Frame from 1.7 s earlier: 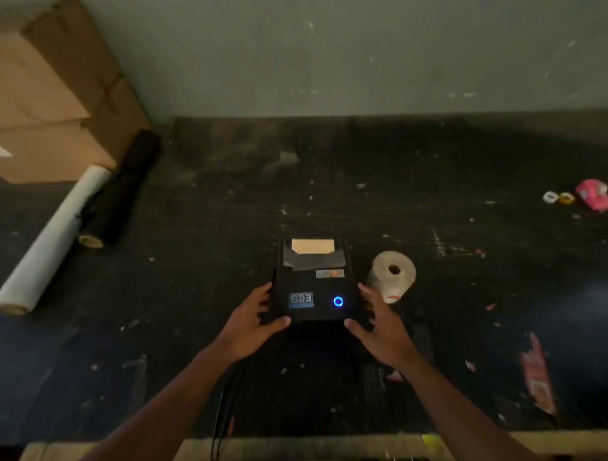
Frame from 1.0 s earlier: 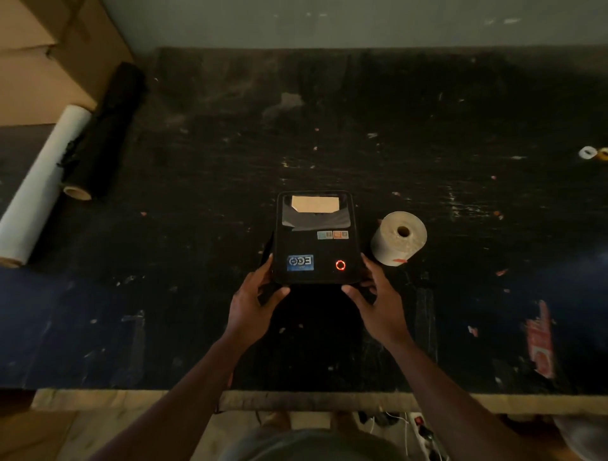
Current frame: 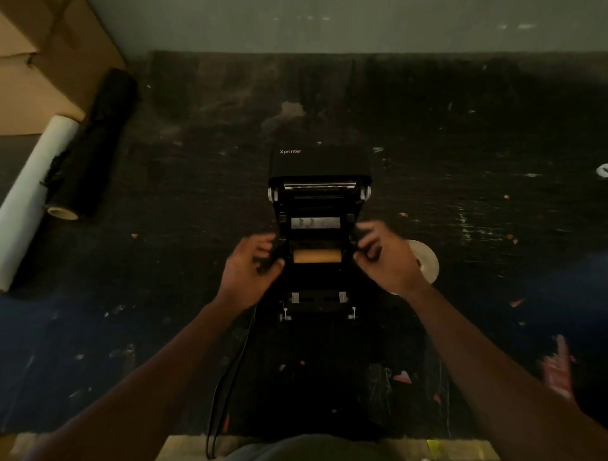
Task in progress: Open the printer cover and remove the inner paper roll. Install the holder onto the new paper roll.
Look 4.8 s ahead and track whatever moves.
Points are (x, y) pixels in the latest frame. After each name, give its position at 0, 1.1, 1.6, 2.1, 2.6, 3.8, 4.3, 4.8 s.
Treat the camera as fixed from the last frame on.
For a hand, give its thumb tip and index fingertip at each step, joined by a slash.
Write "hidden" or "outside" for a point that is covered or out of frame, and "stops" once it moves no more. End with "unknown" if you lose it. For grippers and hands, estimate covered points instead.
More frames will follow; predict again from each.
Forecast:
white paper roll: (421, 265) (421, 265) (421, 265) (421, 265) (421, 265) (416, 267) (431, 274) (418, 276)
brown cardboard core: (316, 256) (378, 328) (428, 344) (455, 346) (449, 339) (430, 315) (439, 317) (439, 317)
black holder end plate: (348, 253) (420, 332) hidden hidden hidden hidden hidden hidden
black holder end plate: (288, 253) (344, 313) (398, 325) hidden hidden hidden hidden hidden
small orange sticker: (408, 292) (408, 292) (408, 292) (408, 292) (408, 292) hidden (433, 278) (453, 304)
left hand: (281, 263)/(275, 235) (352, 325)/(353, 317) (404, 336)/(399, 327) (402, 325)/(397, 320) (410, 333)/(414, 323) (427, 292)/(408, 264) (439, 262)/(408, 260) (419, 262)/(403, 268)
right hand: (357, 257)/(359, 224) (420, 337)/(428, 338) (453, 350)/(445, 339) (480, 350)/(475, 337) (474, 339)/(469, 328) (437, 332)/(444, 319) (462, 293)/(470, 274) (458, 306)/(463, 304)

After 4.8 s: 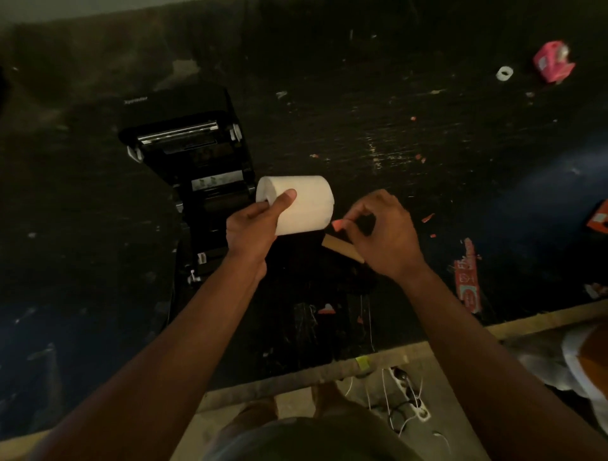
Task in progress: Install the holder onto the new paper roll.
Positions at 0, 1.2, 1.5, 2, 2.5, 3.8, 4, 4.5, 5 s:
white paper roll: (296, 204) (242, 249) (245, 257) (251, 255) (260, 253) (246, 260) (243, 262) (246, 269) (273, 266)
black holder spindle: hidden hidden (339, 252) (329, 237) (305, 246) (271, 250) (269, 251) hidden hidden
black holder end plate: hidden hidden hidden (345, 276) hidden (340, 268) (331, 265) (280, 259) (313, 259)
small orange sticker: (338, 225) (340, 244) stops
left hand: (293, 191)/(285, 202) (215, 253)/(220, 250) (213, 264)/(223, 250) (220, 261)/(231, 251) (230, 259)/(238, 248) (204, 268)/(235, 252) (202, 266)/(230, 252) (213, 273)/(238, 255) (250, 271)/(248, 263)
right hand: (341, 226)/(347, 224) (322, 291)/(315, 272) (330, 260)/(332, 242) (354, 234)/(371, 218) (323, 244)/(327, 231) (333, 273)/(352, 248) (323, 273)/(352, 249) (281, 269)/(294, 254) (307, 262)/(308, 257)

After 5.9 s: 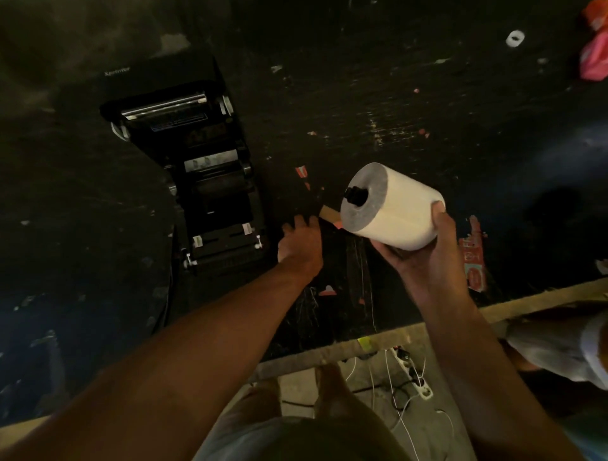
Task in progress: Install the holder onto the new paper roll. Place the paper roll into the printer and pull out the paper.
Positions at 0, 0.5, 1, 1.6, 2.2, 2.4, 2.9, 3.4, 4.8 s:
white paper roll: (392, 207) (407, 226) (339, 231) (186, 230) (191, 193) (207, 184) (212, 191) (210, 191) (220, 198)
black holder spindle: (356, 196) (369, 216) (296, 231) hidden hidden hidden hidden hidden hidden
black holder end plate: hidden hidden hidden (220, 212) (222, 182) (235, 173) (238, 180) (234, 180) hidden
black holder end plate: hidden (324, 242) (285, 228) (213, 213) (151, 200) (171, 190) (178, 196) (178, 197) hidden
left hand: (317, 256)/(309, 221) (326, 241)/(325, 234) (278, 230)/(288, 226) (150, 255)/(166, 237) (169, 214)/(153, 203) (187, 205)/(170, 192) (191, 209)/(172, 199) (191, 213)/(183, 205) (199, 234)/(194, 235)
right hand: (429, 206)/(420, 202) (446, 222)/(458, 214) (367, 225)/(370, 223) (189, 229)/(215, 199) (210, 198)/(225, 177) (228, 191)/(238, 170) (228, 195)/(238, 176) (231, 195)/(237, 185) (245, 223)/(248, 221)

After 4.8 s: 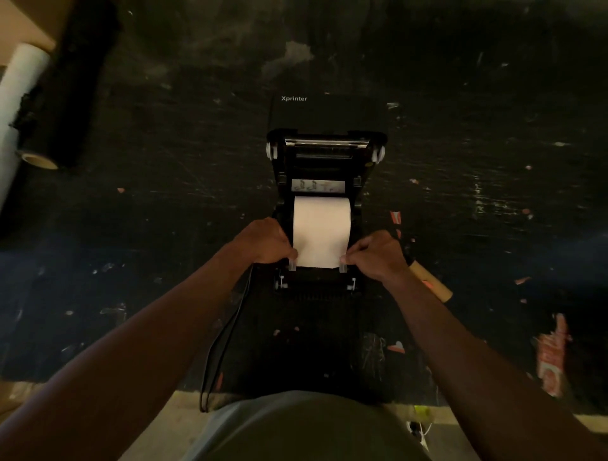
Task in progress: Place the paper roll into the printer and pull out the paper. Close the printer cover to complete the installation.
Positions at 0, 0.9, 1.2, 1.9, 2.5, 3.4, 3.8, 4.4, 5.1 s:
black printer cover: (326, 137) (326, 137) (326, 137) (326, 137) (326, 137) (326, 137) (326, 140) (324, 218) (321, 245)
white paper roll: (321, 226) (324, 223) (323, 223) (323, 228) (322, 252) (322, 269) (315, 387) stops
left hand: (294, 257)/(286, 256) (310, 296)/(317, 265) (306, 299)/(314, 275) (300, 287)/(312, 281) (300, 303)/(313, 268) (306, 348)/(315, 310) (253, 143)/(254, 128) (274, 255)/(269, 227) (277, 295)/(266, 264)
right hand: (340, 260)/(344, 258) (324, 284)/(323, 271) (324, 300)/(324, 291) (340, 292)/(335, 289) (339, 307)/(328, 267) (341, 349)/(324, 303) (388, 141)/(397, 130) (376, 248)/(383, 237) (362, 297)/(372, 270)

